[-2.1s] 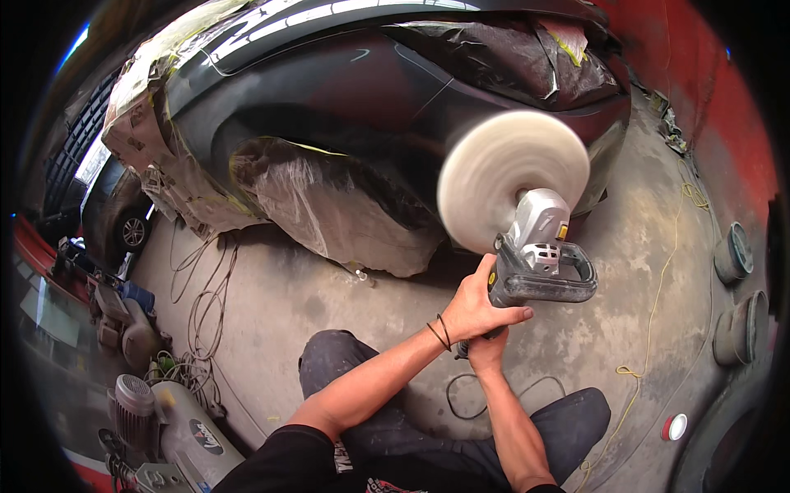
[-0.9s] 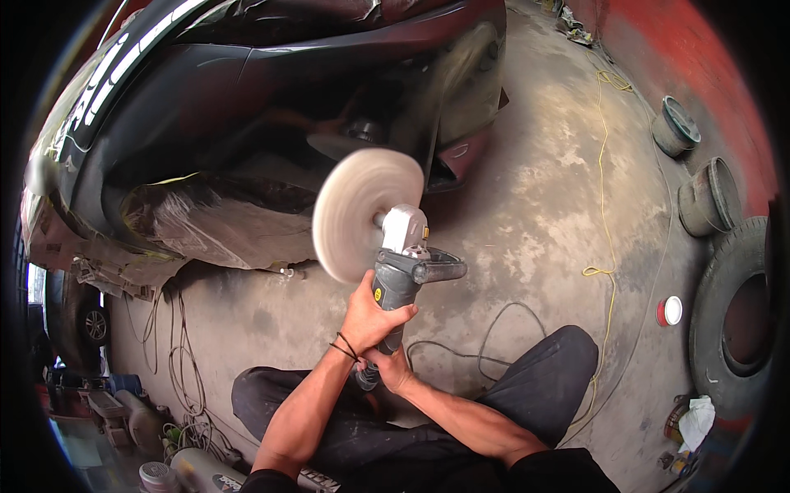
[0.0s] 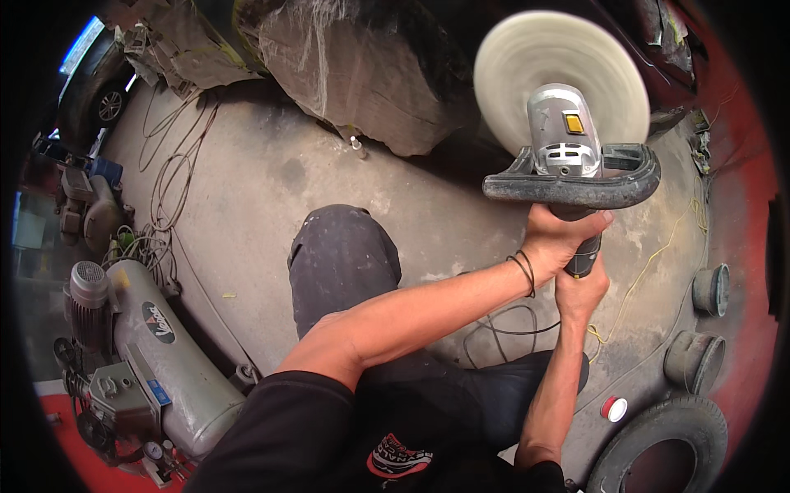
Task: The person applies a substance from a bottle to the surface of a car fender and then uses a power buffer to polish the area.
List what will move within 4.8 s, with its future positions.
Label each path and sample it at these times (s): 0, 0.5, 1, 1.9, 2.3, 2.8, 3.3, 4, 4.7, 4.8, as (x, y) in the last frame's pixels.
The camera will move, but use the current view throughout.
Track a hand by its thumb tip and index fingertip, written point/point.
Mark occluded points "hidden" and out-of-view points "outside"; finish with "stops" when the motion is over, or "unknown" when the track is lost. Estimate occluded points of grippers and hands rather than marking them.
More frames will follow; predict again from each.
power buffer with round pad: (568, 154) (535, 228) (510, 204) (514, 197) (544, 198) (525, 227) (507, 204) (515, 201) (505, 197) (500, 204)
left hand: (609, 217)/(595, 204) (561, 240)/(576, 247) (529, 211)/(549, 216) (535, 205)/(556, 209) (572, 219)/(586, 217) (544, 234)/(561, 241) (525, 213)/(546, 218) (545, 215)/(553, 215) (547, 226)/(543, 220) (537, 230)/(533, 228)
right hand: (563, 251)/(579, 242) (587, 310)/(602, 296) (575, 277)/(583, 265) (586, 266)/(593, 253) (606, 281)/(618, 267) (580, 298)/(589, 285) (570, 276)/(577, 264) (582, 275)/(590, 262) (551, 271)/(561, 263) (544, 281)/(553, 272)

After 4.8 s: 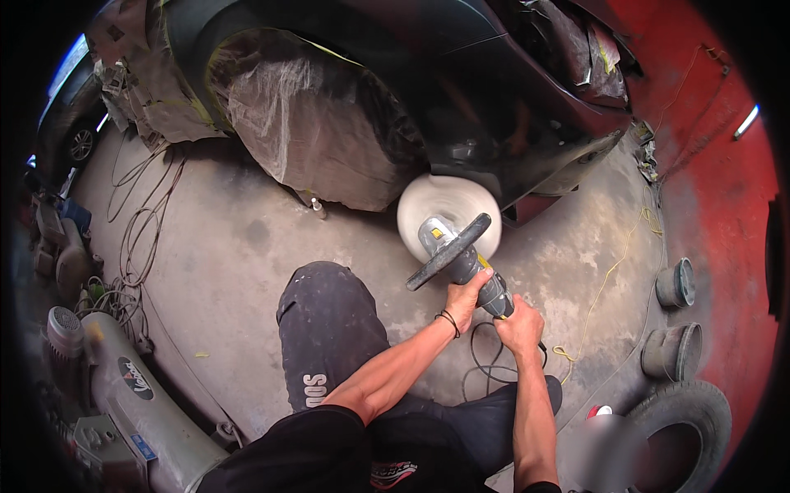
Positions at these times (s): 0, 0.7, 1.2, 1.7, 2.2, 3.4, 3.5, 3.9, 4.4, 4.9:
power buffer with round pad: (454, 253) (520, 186) (367, 186) (305, 127) (456, 171) (412, 141) (437, 176) (373, 125) (393, 170) (416, 187)
left hand: (489, 271)/(487, 270) (517, 249)/(513, 219) (384, 242)/(381, 220) (318, 176)/(329, 156) (474, 231)/(478, 208) (459, 184)/(453, 175) (465, 221)/(457, 208) (395, 172)/(388, 154) (392, 225)/(382, 192) (397, 240)/(395, 204)
right hand: (503, 316)/(510, 306) (443, 240)/(453, 231) (347, 256)/(361, 240) (306, 191)/(325, 173) (468, 261)/(485, 247) (475, 245)/(486, 229) (470, 274)/(484, 256) (386, 219)/(402, 198) (350, 238)/(366, 227) (352, 247)/(366, 237)

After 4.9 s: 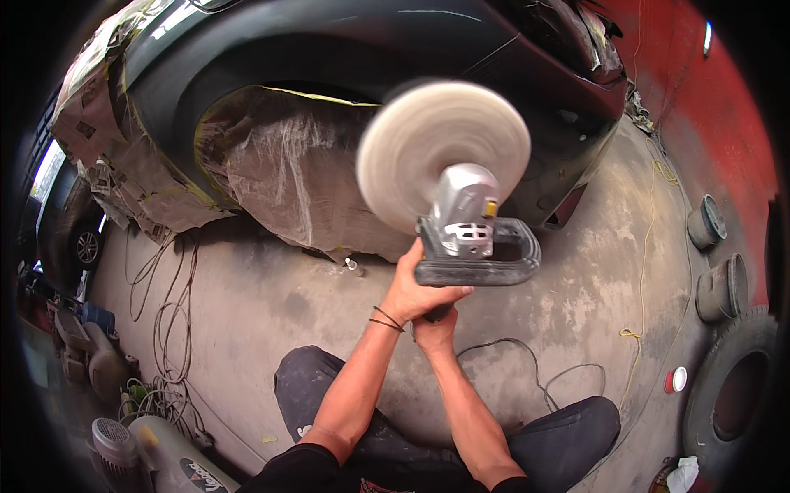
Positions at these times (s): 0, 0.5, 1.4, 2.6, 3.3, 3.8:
power buffer with round pad: (459, 222) (372, 173) (387, 98) (571, 193) (456, 254) (478, 233)
left hand: (463, 285)/(446, 247) (433, 243)/(425, 211) (446, 150)/(445, 152) (572, 261)/(544, 216) (470, 315)/(442, 280) (491, 304)/(478, 267)
right hand: (408, 302)/(419, 287) (393, 280)/(407, 261) (415, 268)/(427, 242) (490, 277)/(480, 249) (390, 335)/(389, 335) (406, 315)/(407, 309)

